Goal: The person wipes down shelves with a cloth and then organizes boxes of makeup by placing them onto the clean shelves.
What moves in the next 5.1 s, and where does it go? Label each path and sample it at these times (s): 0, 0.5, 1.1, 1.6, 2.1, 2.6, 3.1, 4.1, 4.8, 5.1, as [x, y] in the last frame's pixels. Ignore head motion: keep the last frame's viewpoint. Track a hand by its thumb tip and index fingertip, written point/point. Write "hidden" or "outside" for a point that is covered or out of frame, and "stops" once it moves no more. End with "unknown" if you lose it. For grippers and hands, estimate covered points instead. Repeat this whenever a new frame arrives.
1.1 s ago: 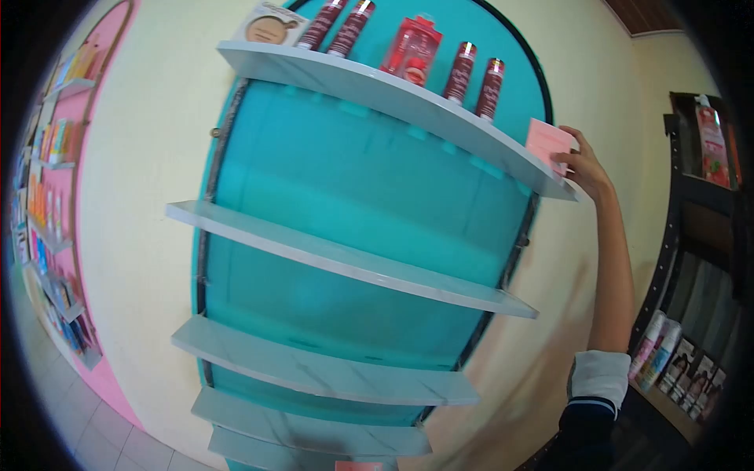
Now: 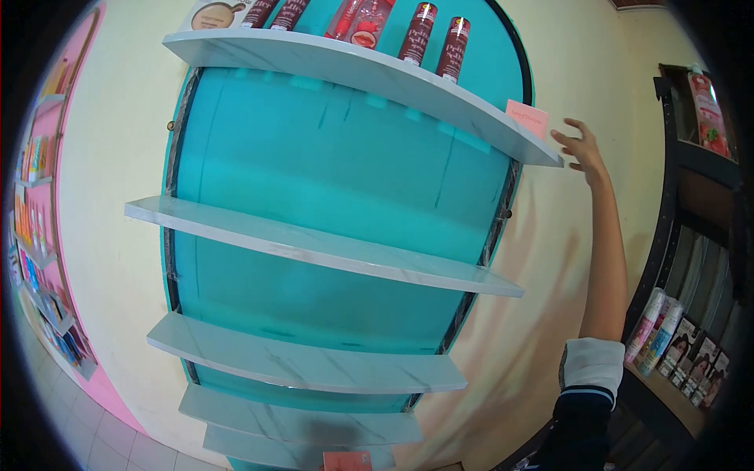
grey cloth: hidden hidden hidden outside [342, 466] [335, 458] outside [568, 217] [557, 263] [343, 445]
pink makeup box: [348, 462] [350, 466] [348, 464] [326, 459] [318, 455] [340, 450] outside [529, 109] stops
pink makeup box: hidden hidden hidden hidden hidden hidden hidden outside [311, 459] [320, 420]
left hand: [334, 470]/[343, 468] [335, 469]/[344, 467] [331, 468]/[340, 465] [311, 458]/[320, 453] [324, 462]/[323, 455] [330, 461]/[331, 452] outside [311, 460]/[324, 469] [305, 462]/[289, 416] [313, 413]/[300, 386]
right hand: [553, 132]/[572, 119] [534, 140]/[542, 118] [545, 135]/[555, 122] outside [355, 456]/[358, 444] [350, 470]/[344, 459] outside/[368, 465] [533, 113]/[543, 127] [612, 186]/[597, 165] [377, 418]/[369, 398]

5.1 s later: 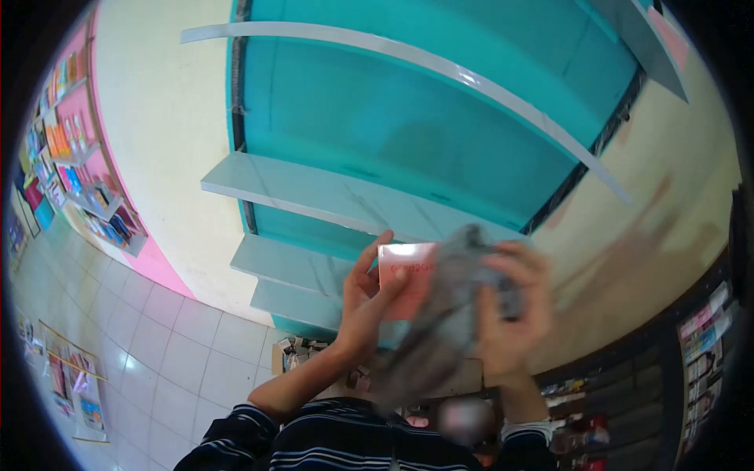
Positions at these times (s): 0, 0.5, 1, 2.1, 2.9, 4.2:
grey cloth: [442, 318] [469, 363] [633, 246] [684, 170] [662, 149] [325, 5]
pink makeup box: [406, 280] [441, 296] [712, 142] hidden [662, 40] hidden
left hand: [404, 270]/[388, 233] [423, 277]/[417, 241] [449, 329]/[445, 277] unknown
right hand: [487, 288]/[492, 258] [486, 308]/[480, 303] [711, 156]/[702, 154] [693, 80]/[685, 74] [670, 63]/[669, 67] outside

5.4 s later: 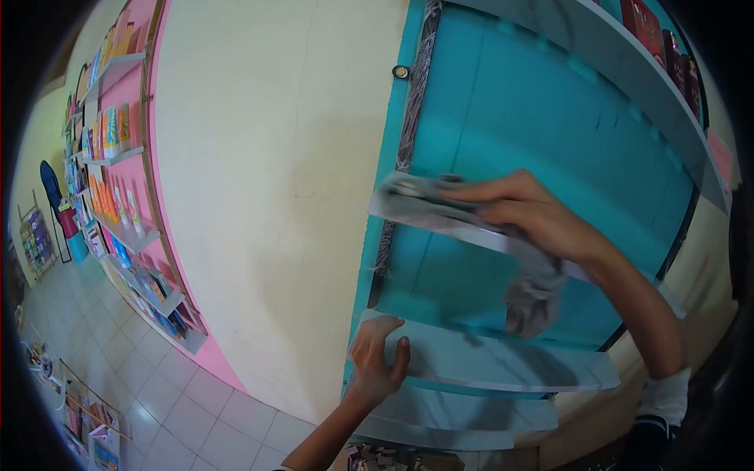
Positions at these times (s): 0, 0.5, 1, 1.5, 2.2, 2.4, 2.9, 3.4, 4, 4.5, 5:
grey cloth: [507, 241] [452, 259] [510, 259] [532, 141] [416, 194] [508, 217] [509, 219] [584, 251] [623, 276] [648, 276] [670, 292]
right hand: [486, 210]/[449, 192] [416, 187]/[439, 206] [490, 244]/[469, 200] [549, 53]/[545, 49] [438, 187]/[416, 178] [520, 217]/[496, 207] [519, 218]/[492, 202] [600, 260]/[583, 243] [640, 284]/[626, 269] [647, 278]/[649, 287] [676, 291]/[670, 285]

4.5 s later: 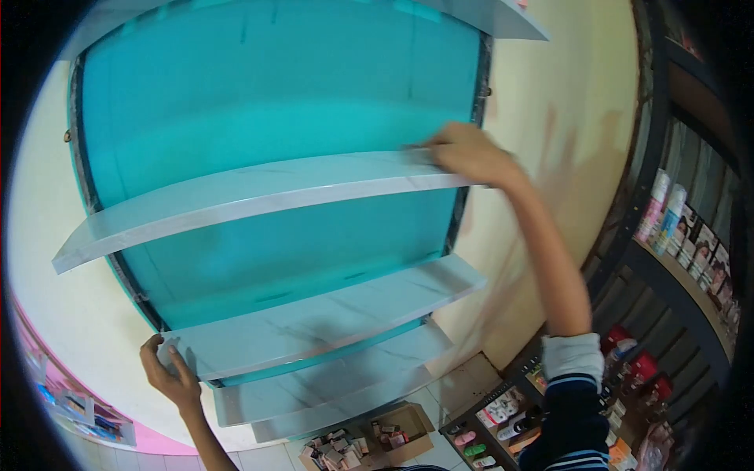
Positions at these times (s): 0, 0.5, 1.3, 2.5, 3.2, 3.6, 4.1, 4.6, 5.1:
grey cloth: [424, 153] [489, 157] [80, 233] [435, 157] [165, 212] [109, 229] [369, 203] [392, 191] [578, 181]
right hand: [419, 155]/[439, 164] [497, 153]/[488, 149] [77, 245]/[72, 237] [448, 187]/[429, 164] [157, 242]/[136, 223] [113, 267]/[96, 242] [321, 216]/[380, 177] [436, 170]/[421, 153] [592, 176]/[592, 162]

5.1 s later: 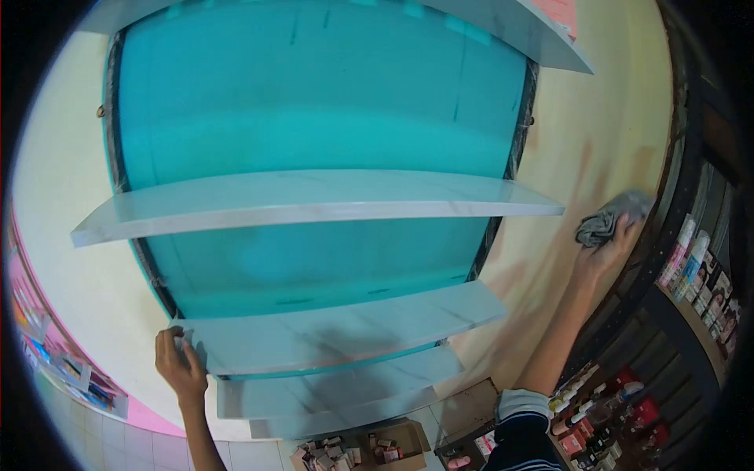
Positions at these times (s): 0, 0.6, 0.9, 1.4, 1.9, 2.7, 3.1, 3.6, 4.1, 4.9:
grey cloth: [609, 220] [519, 179] [422, 172] [441, 175] [146, 199] hidden hidden hidden hidden hidden
left hand: [185, 343]/[181, 334] [184, 337]/[182, 335] [181, 341]/[182, 339] [187, 340]/[186, 336] [190, 340]/[183, 334] [195, 335]/[194, 327] [194, 336]/[196, 339] [195, 340]/[194, 344] stops
right hand: [624, 216]/[625, 202] [523, 178]/[524, 186] [434, 185]/[416, 173] [460, 180]/[442, 173] [131, 203]/[137, 192] [465, 199]/[476, 216] [451, 213]/[467, 231] [437, 210]/[457, 231] [388, 213]/[417, 239] [481, 174]/[506, 193]

